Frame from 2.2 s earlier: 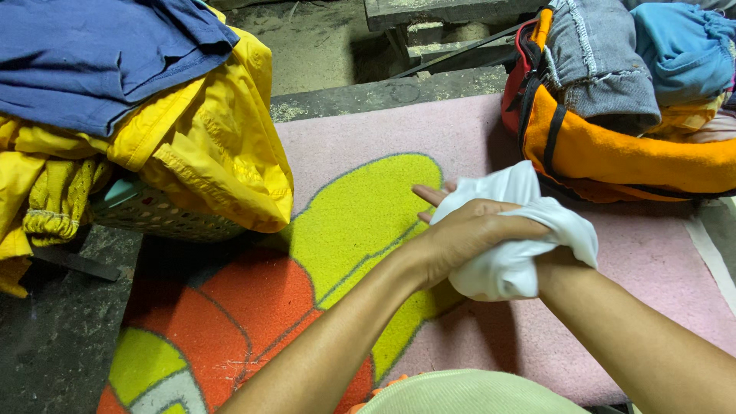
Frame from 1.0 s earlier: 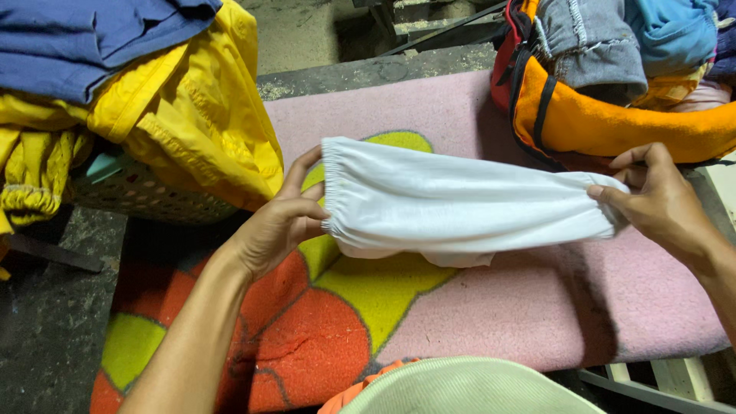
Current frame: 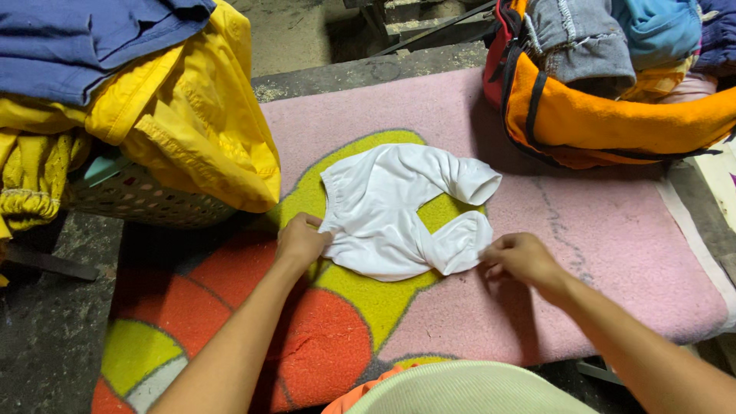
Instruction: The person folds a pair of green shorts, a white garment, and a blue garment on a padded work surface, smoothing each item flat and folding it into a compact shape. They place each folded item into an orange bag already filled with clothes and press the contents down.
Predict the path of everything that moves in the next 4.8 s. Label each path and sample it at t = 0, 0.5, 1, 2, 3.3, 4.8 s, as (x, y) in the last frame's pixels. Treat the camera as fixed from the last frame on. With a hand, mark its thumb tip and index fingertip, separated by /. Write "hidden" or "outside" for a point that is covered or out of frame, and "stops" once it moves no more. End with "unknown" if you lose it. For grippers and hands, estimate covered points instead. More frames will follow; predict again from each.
white baby pants: (397, 213) (414, 214) (410, 219) (407, 236) (419, 243) (422, 244)
left hand: (333, 234)/(313, 221) (320, 229)/(307, 230) (323, 238)/(314, 237) (321, 258)/(309, 263) (311, 206)/(311, 198) (313, 216)/(312, 198)
right hand: (483, 253)/(484, 258) (588, 206)/(577, 212) (520, 254)/(528, 258) (534, 230)/(542, 236) (513, 179)/(523, 163) (525, 179)/(517, 168)

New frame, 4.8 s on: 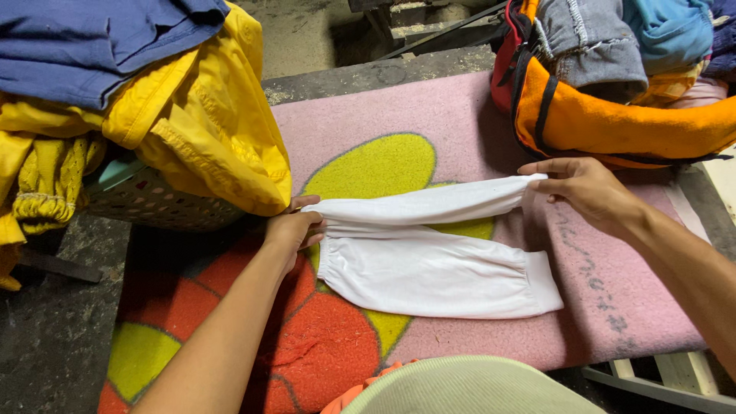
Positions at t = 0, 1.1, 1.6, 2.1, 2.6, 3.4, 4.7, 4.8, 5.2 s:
white baby pants: (428, 247) (437, 275) (440, 277) (446, 237) (436, 194) (427, 208) stops
left hand: (319, 218)/(318, 201) (335, 271)/(311, 263) (348, 257)/(331, 253) (338, 189)/(320, 188) (369, 169)/(358, 175) (441, 276)/(434, 279) (396, 144)/(381, 126) (398, 141)/(389, 129) (400, 128)/(394, 123)
right hand: (532, 183)/(523, 172) (556, 277)/(567, 277) (533, 262)/(535, 262) (566, 230)/(565, 233) (521, 251)/(522, 253) (483, 277)/(477, 298) (468, 210)/(453, 198) (468, 212)/(455, 198) (472, 206)/(461, 193)

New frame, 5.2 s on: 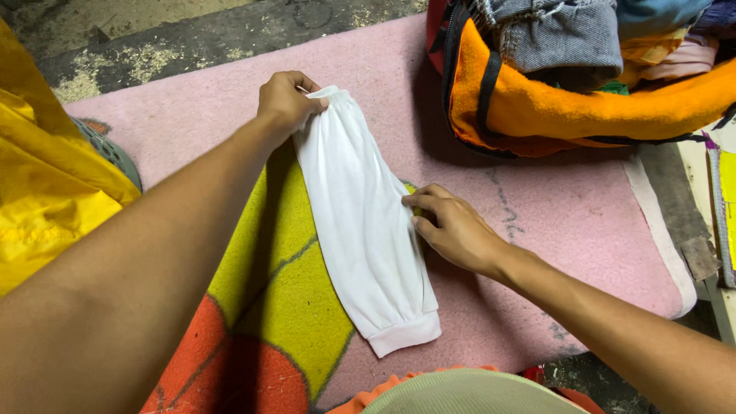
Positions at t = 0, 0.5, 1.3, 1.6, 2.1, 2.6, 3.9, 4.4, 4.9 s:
white baby pants: (363, 221) (370, 222) (363, 234) (361, 236) (355, 218) (357, 213) (356, 209) (358, 207) (353, 201)
left hand: (328, 104)/(321, 95) (336, 187)/(348, 152) (354, 353)/(361, 312) (356, 339)/(358, 313) (350, 291)/(337, 306) (354, 294)/(333, 297) (345, 284)/(342, 275) (349, 282)/(355, 275) (355, 285)/(351, 269)
right hand: (417, 221)/(405, 199) (405, 246)/(405, 192) (448, 323)/(396, 300) (427, 322)/(402, 302) (413, 299)/(419, 263) (401, 278)/(409, 259) (401, 274)/(402, 263) (401, 280)/(390, 266) (397, 275)/(396, 261)

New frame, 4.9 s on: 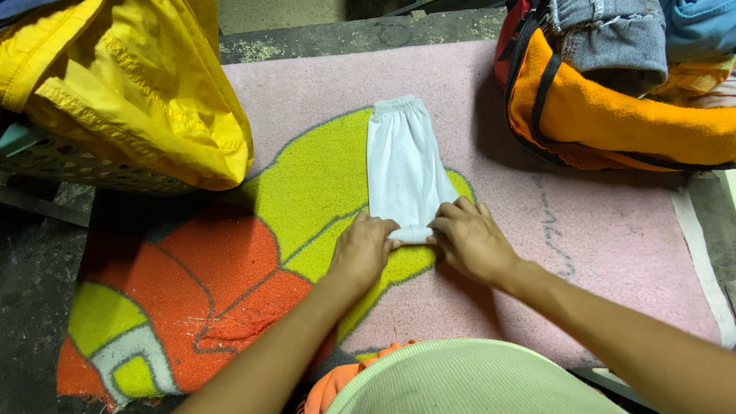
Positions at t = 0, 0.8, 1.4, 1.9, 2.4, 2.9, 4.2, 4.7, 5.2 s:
white baby pants: (407, 173) (411, 174) (412, 185) (411, 183) (415, 188) (415, 186) (413, 182) (416, 191) (419, 185)
left hand: (398, 243)/(395, 232) (404, 252)/(400, 224) (395, 226)/(395, 220) (396, 246)/(400, 221) (391, 231)/(402, 217) (398, 224)/(397, 214) (395, 207)/(390, 198) (398, 219)/(396, 204) (401, 202)/(402, 187)
right hand: (435, 243)/(435, 233) (444, 244)/(432, 214) (440, 224)/(440, 216) (441, 252)/(438, 215) (442, 230)/(441, 221) (447, 238)/(437, 215) (424, 223)/(424, 196) (433, 215)/(430, 202) (433, 209)/(429, 195)

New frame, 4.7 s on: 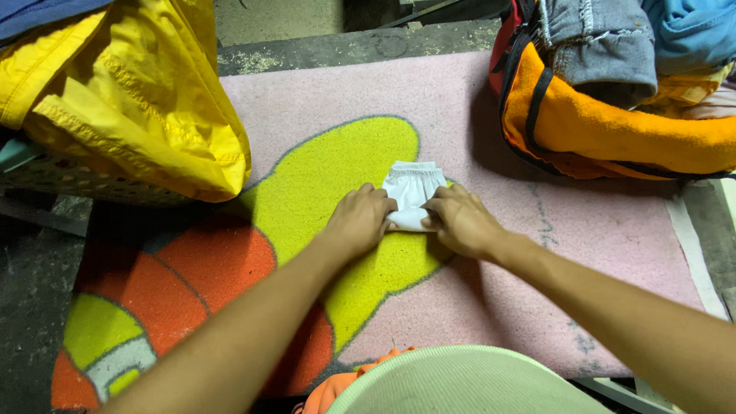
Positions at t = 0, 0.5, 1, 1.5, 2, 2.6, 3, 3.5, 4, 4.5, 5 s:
white baby pants: (412, 199) (415, 194) (415, 207) (410, 221) (411, 230) (409, 213) (416, 207) (414, 208) (415, 203) (409, 202) (418, 198)
left hand: (394, 227)/(392, 212) (397, 211)/(398, 195) (400, 222)/(400, 211) (399, 230)/(398, 217) (405, 254)/(400, 217) (402, 216)/(399, 204) (402, 209)/(400, 193) (424, 233)/(389, 189) (407, 214)/(387, 187) (380, 215)/(376, 200) (386, 202)/(393, 192)
right hand: (429, 223)/(426, 210) (429, 217)/(425, 204) (427, 212)/(426, 205) (425, 243)/(426, 221) (430, 237)/(429, 222) (430, 226)/(426, 199) (432, 226)/(425, 183) (430, 216)/(418, 179) (440, 215)/(423, 178) (437, 211)/(436, 182) (451, 197)/(444, 180)

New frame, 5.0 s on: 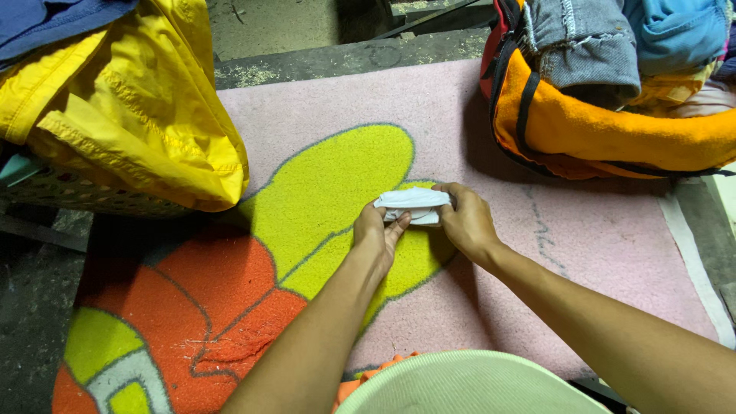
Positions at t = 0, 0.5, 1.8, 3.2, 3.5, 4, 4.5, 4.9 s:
white baby pants: (413, 205) (426, 192) (383, 196) (506, 150) (529, 158) (581, 161) outside (672, 71)
left hand: (382, 210)/(389, 200) (387, 195)/(402, 197) (347, 142)/(375, 149) (485, 100)/(491, 107) (484, 95)/(495, 120) (557, 84)/(562, 104) (648, 136)/(648, 112) (618, 121)/(616, 125)
right hand: (444, 203)/(437, 187) (455, 172)/(444, 172) (414, 184)/(409, 156) (544, 115)/(544, 141) (570, 122)/(572, 139) (627, 132)/(585, 152) (733, 86)/(724, 52) (689, 88)/(677, 55)

